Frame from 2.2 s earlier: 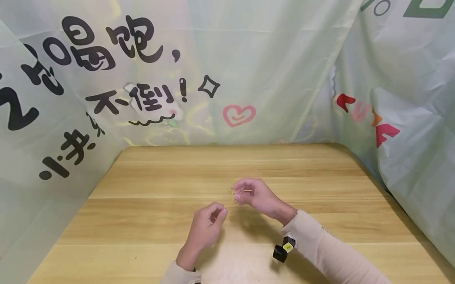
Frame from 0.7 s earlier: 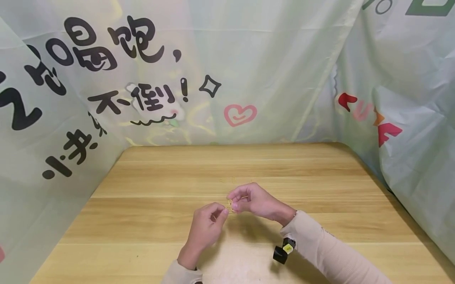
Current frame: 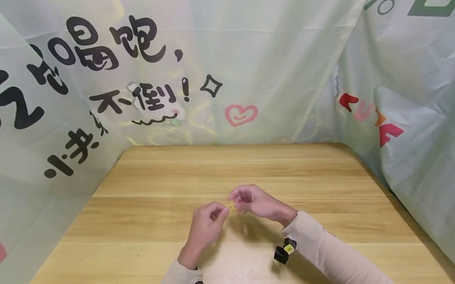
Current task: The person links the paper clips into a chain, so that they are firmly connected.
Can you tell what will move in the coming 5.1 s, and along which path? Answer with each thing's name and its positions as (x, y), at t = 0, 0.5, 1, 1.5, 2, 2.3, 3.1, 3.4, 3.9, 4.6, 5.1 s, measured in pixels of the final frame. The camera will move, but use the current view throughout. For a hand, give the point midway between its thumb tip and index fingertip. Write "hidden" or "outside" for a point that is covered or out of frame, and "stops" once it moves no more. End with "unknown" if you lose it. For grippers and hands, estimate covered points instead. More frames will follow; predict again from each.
right hand: (238, 206) (238, 195) (236, 198) (231, 202) (233, 197) (238, 189) (249, 178) (255, 180) (256, 187) stops

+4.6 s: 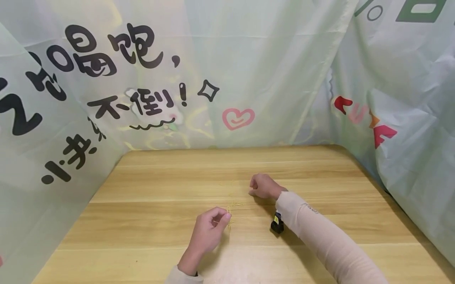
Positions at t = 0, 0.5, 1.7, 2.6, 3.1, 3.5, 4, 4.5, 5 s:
yellow paper clip: hidden hidden hidden (246, 188) (240, 192) (235, 196) (231, 200) (228, 202) (227, 204)
right hand: (254, 192) (255, 190) (255, 195) (248, 189) (243, 195) (238, 199) (233, 202) (230, 204) (228, 206)

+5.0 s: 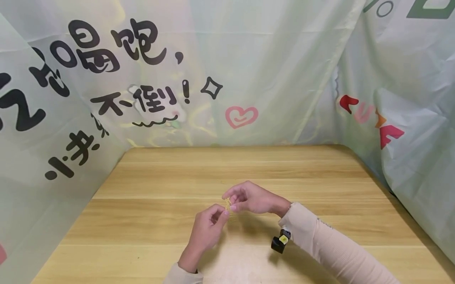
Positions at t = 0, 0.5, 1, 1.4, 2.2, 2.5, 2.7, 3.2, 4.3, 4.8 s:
yellow paper clip: (229, 203) (228, 205) (227, 207) (228, 209) (227, 212) (229, 214) (230, 214) (231, 211) (226, 212) hidden
right hand: (230, 205) (232, 207) (231, 214) (231, 216) (231, 219) (232, 222) (233, 222) (235, 211) (229, 210) (239, 193)

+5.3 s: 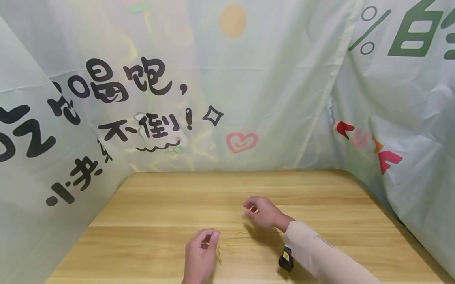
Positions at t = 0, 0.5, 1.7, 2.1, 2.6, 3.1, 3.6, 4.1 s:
yellow paper clip chain: (218, 248) (215, 241) (216, 240) (216, 240) (216, 241) (216, 241) (218, 240) (226, 229)
yellow paper clip: hidden hidden hidden (244, 200) (240, 202) (237, 208) stops
left hand: (223, 235) (218, 227) (219, 229) (218, 229) (218, 228) (219, 229) (222, 229) (232, 228)
right hand: (248, 212) (242, 214) (249, 215) (246, 204) (241, 204) (240, 210) (237, 211) (240, 206)

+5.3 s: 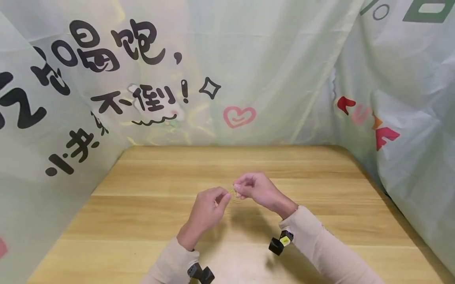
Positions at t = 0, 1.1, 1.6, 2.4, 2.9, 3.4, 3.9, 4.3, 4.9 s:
yellow paper clip chain: (231, 197) (228, 198) (228, 194) (219, 198) (217, 198) (217, 198) (220, 194) (223, 193) (227, 192)
yellow paper clip: hidden hidden hidden (237, 202) (238, 195) (238, 188) (237, 185) (235, 181) (232, 184)
left hand: (234, 199) (231, 202) (233, 195) (221, 189) (220, 189) (222, 189) (224, 190) (227, 194) (230, 195)
right hand: (238, 189) (236, 184) (233, 186) (240, 205) (242, 205) (238, 192) (238, 187) (237, 183) (234, 186)

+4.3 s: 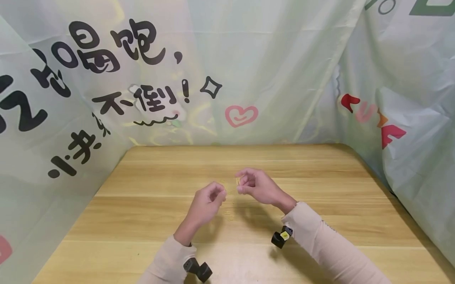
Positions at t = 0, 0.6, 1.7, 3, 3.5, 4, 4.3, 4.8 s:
yellow paper clip chain: (225, 194) (229, 193) (229, 194) (230, 193) (226, 199) (215, 202) (216, 202) (219, 201)
yellow paper clip: (237, 181) (234, 184) (232, 192) (232, 188) hidden hidden hidden hidden
right hand: (239, 184) (236, 186) (235, 193) (235, 186) (237, 186) (238, 195) (236, 200) (245, 206)

